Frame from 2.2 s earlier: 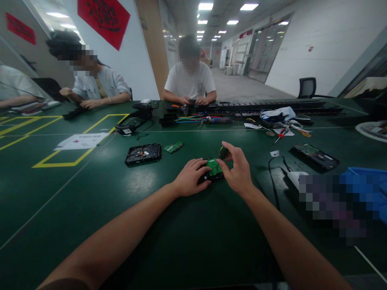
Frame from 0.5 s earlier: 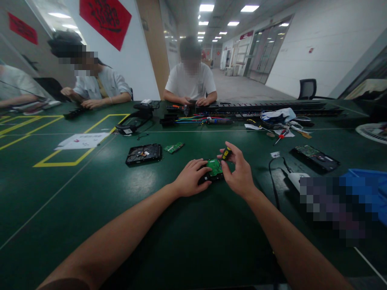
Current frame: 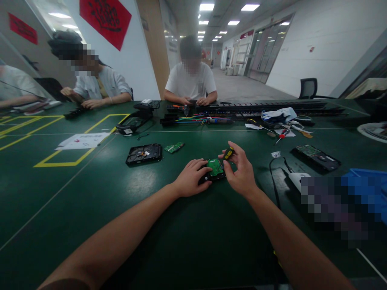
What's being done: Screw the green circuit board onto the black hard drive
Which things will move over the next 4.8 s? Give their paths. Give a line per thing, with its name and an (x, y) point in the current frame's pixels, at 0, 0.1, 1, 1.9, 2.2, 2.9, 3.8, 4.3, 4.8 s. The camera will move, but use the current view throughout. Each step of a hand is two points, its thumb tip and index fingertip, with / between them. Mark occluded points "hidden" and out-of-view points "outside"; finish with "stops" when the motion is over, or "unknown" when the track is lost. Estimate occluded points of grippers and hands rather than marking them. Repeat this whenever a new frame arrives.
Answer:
right hand: (226, 162)/(229, 143) (226, 162)/(228, 144) (226, 162)/(226, 147) (227, 160)/(227, 146) (228, 161)/(227, 143) (223, 155)/(220, 142) (224, 154)/(228, 138) (224, 153)/(227, 137) (225, 155)/(222, 142)

